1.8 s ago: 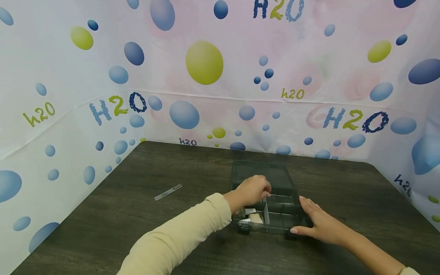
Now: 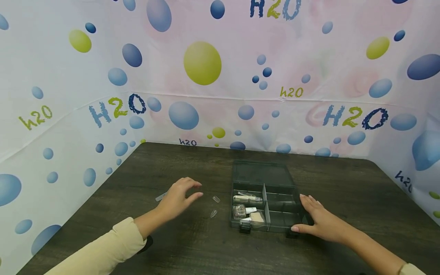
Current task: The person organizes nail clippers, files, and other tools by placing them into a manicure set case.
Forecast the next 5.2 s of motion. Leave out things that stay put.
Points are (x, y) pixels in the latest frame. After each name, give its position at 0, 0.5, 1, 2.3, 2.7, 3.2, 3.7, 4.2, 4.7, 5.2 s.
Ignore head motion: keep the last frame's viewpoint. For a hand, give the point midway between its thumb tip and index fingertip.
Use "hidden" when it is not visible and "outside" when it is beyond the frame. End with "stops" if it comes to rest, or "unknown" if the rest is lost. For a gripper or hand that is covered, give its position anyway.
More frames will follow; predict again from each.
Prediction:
clear nail swatch stick: (164, 195) (164, 195) (164, 195) (169, 192) (169, 192) (177, 188) (189, 177) (203, 174) (223, 172) (235, 173)
left hand: (202, 192) (179, 192) (160, 195) (157, 197) (158, 197) (166, 192) (177, 181) (192, 179) (212, 176) (224, 177)

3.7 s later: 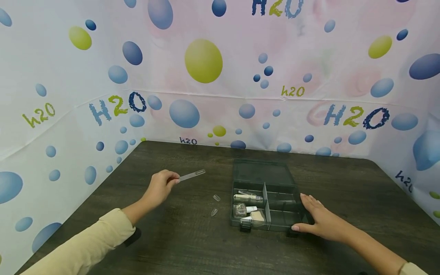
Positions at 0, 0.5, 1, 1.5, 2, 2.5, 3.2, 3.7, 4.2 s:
clear nail swatch stick: (190, 176) (204, 173) (224, 171) (236, 172) (256, 175) (275, 178) (275, 195) (281, 195) (281, 197)
left hand: (178, 180) (193, 178) (213, 175) (225, 176) (244, 178) (262, 180) (265, 194) (270, 194) (272, 194)

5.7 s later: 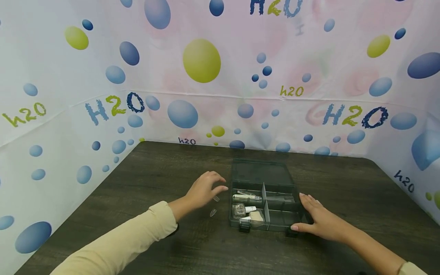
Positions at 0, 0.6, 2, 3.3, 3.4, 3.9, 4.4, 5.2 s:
clear false nail tip: (216, 199) (216, 199) (217, 194) (248, 194) (252, 195) (267, 200) (283, 207) (287, 219)
left hand: (226, 188) (215, 199) (215, 195) (245, 196) (250, 197) (265, 202) (282, 209) (289, 220)

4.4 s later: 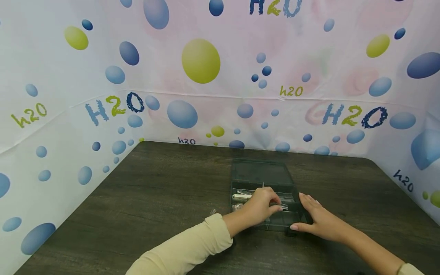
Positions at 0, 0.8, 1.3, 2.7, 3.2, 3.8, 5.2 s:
clear false nail tip: (284, 208) (288, 220) stops
left hand: (283, 209) (290, 220) (288, 206) (214, 205) (214, 214) stops

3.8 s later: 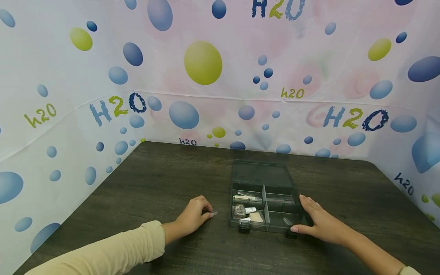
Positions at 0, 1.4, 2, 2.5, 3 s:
clear false nail tip: (214, 214) (215, 215) (223, 207) (240, 209) hidden
left hand: (212, 216) (214, 217) (221, 209) (238, 211) unknown

